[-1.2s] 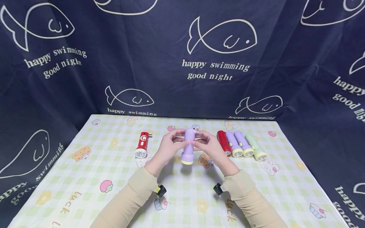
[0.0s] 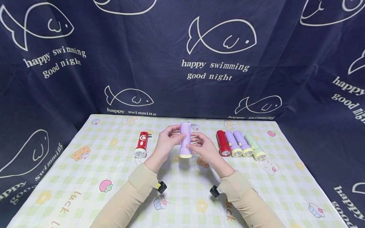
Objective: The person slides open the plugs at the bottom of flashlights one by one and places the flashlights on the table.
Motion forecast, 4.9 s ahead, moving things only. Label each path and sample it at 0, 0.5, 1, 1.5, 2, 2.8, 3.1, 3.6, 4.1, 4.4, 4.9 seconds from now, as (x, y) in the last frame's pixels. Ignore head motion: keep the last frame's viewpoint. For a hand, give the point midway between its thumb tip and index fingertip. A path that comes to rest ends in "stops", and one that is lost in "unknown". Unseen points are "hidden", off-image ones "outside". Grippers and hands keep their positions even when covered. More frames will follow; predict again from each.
purple flashlight with yellow rim: (185, 140) (183, 135) (182, 134) (177, 135) (172, 134) (166, 135) (163, 135) (161, 136) (160, 140) (159, 142) (159, 144)
left hand: (187, 131) (183, 132) (182, 138) (177, 140) (172, 138) (165, 138) (163, 139) (160, 139) (159, 143) (161, 145) (161, 149)
right hand: (191, 141) (188, 137) (187, 135) (182, 136) (178, 135) (171, 137) (168, 138) (166, 139) (164, 143) (164, 145) (165, 147)

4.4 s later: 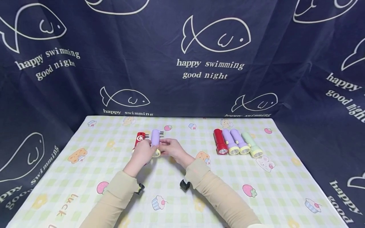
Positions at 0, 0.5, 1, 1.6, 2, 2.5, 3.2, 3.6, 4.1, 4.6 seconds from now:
left hand: (158, 145) (158, 149) (159, 150) (160, 143) (167, 131) (181, 126) (199, 124) (206, 125) (214, 131) (216, 135)
right hand: (161, 145) (162, 147) (162, 147) (167, 144) (176, 137) (194, 128) (218, 129) (225, 132) (226, 135) (224, 136)

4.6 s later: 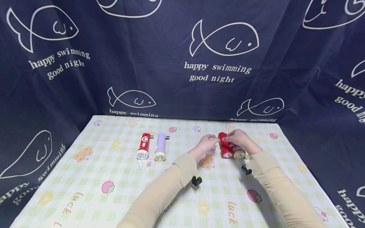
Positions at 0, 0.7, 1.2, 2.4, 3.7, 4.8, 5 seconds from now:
plain red flashlight: (225, 145) (225, 145) (224, 145) (221, 139) (217, 136) (212, 136) (210, 137)
left hand: (221, 138) (225, 141) (227, 143) (224, 138) (219, 136) (213, 134) (211, 133)
right hand: (229, 139) (229, 140) (230, 140) (228, 134) (224, 129) (219, 128) (217, 129)

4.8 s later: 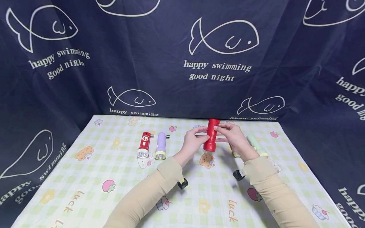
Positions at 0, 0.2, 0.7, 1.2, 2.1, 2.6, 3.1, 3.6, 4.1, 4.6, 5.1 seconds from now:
plain red flashlight: (212, 135) (210, 136) (206, 137) (203, 140) (202, 142) (203, 142) (202, 143) stops
left hand: (213, 133) (211, 132) (209, 132) (206, 134) (205, 138) (205, 138) (205, 135) (204, 132) (203, 131) (203, 133) (203, 134)
right hand: (219, 127) (217, 128) (213, 131) (210, 134) (209, 134) (210, 134) (209, 135) (208, 136) (207, 137) stops

